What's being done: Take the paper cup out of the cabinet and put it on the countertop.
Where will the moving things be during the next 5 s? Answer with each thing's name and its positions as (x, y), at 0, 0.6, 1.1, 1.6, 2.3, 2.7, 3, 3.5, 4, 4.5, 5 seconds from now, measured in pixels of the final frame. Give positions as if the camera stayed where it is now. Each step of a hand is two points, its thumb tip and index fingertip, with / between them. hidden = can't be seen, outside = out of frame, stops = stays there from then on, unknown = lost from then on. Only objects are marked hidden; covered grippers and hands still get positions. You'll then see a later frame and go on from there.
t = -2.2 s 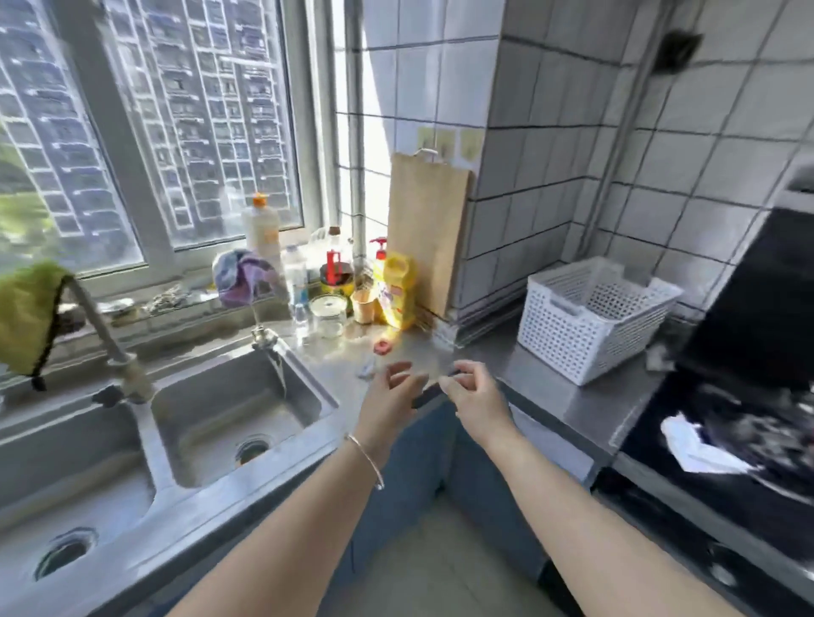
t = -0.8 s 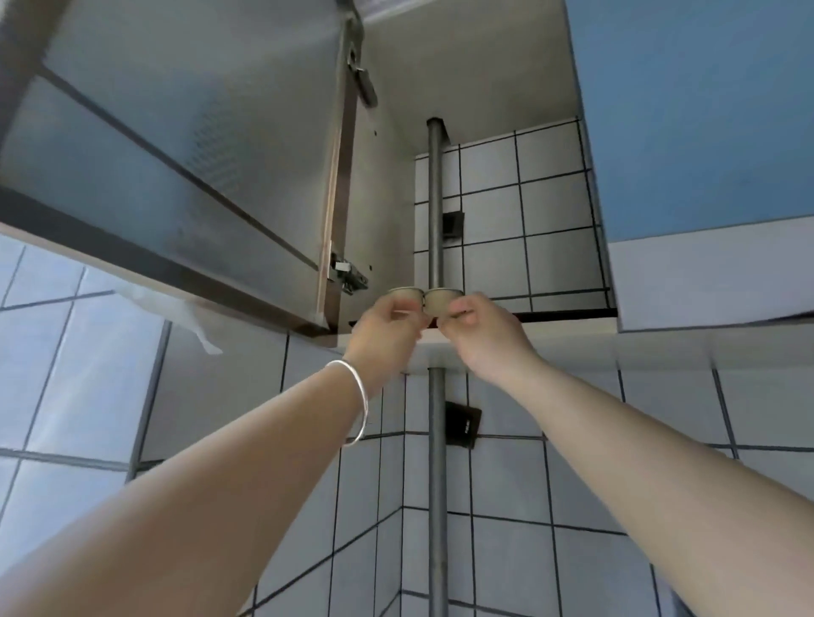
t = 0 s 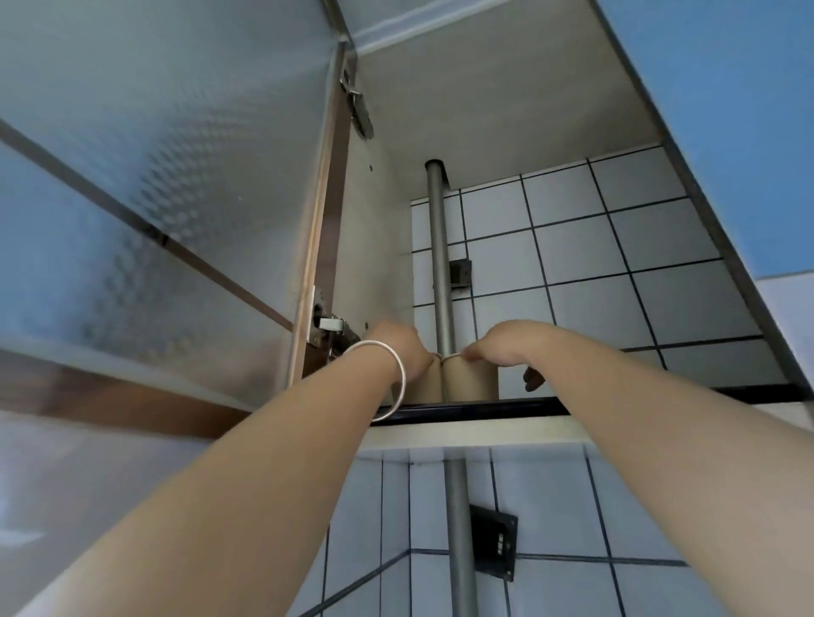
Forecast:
tan paper cup: (424, 380) (442, 331) (594, 468) hidden hidden hidden hidden hidden hidden hidden hidden
tan paper cup: (469, 379) (491, 338) (646, 430) hidden hidden hidden hidden hidden hidden hidden hidden
left hand: (428, 347)/(412, 346) (436, 283)/(416, 298) (551, 345)/(432, 353) unknown
right hand: (467, 345)/(486, 341) (470, 285)/(491, 309) (602, 340)/(608, 340) unknown

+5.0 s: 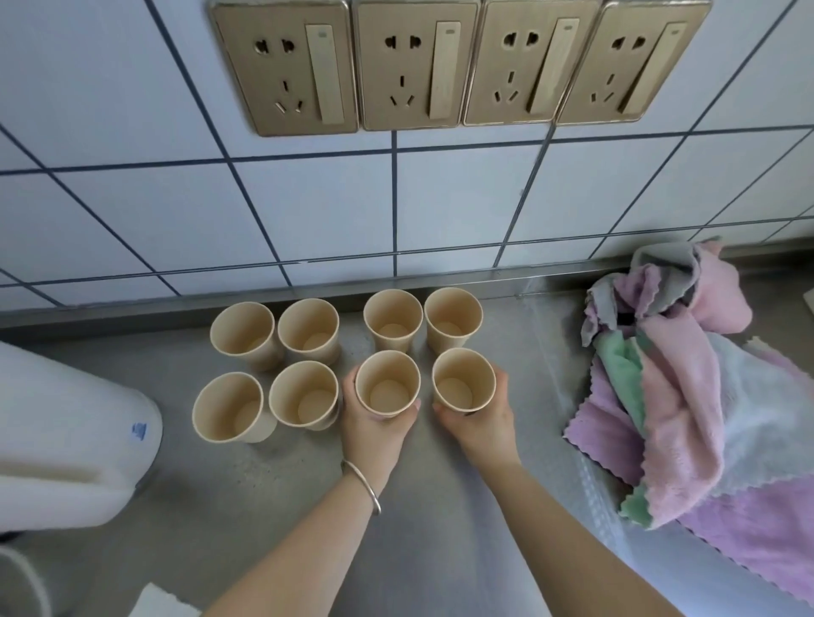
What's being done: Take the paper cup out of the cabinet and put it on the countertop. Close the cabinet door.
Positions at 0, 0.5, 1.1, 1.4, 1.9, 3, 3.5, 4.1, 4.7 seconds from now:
tan paper cup: (388, 389) (382, 373) (382, 373) (382, 373) hidden hidden hidden hidden hidden
left hand: (419, 402)/(373, 364) (411, 466)/(364, 429) outside/(520, 610) outside unknown
right hand: (438, 403)/(473, 367) (460, 465)/(499, 425) outside outside unknown

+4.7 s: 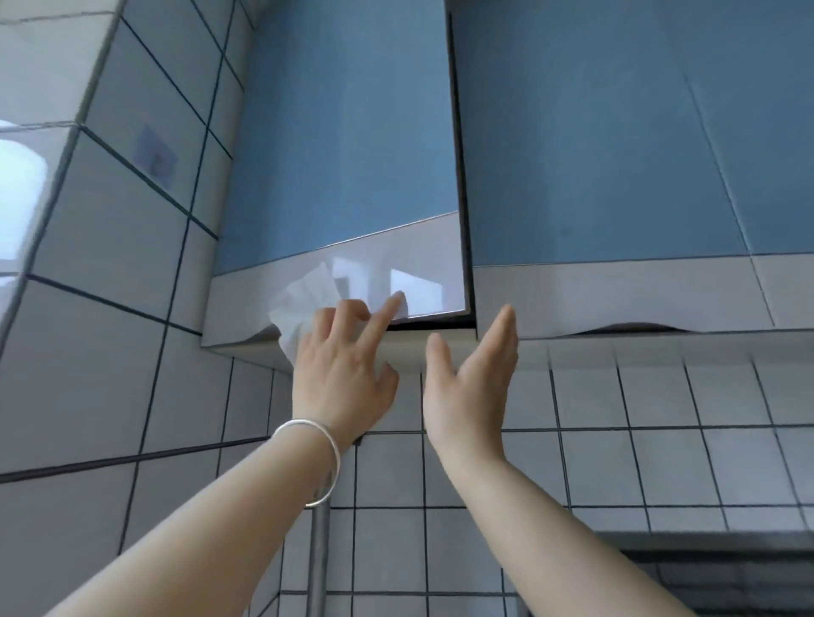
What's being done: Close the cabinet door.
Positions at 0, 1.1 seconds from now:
blue cabinet door with white trim: (343, 172) (351, 244)
left hand: (381, 368)/(389, 300) (391, 365)/(417, 322)
right hand: (435, 331)/(503, 292) (471, 378)/(474, 337)

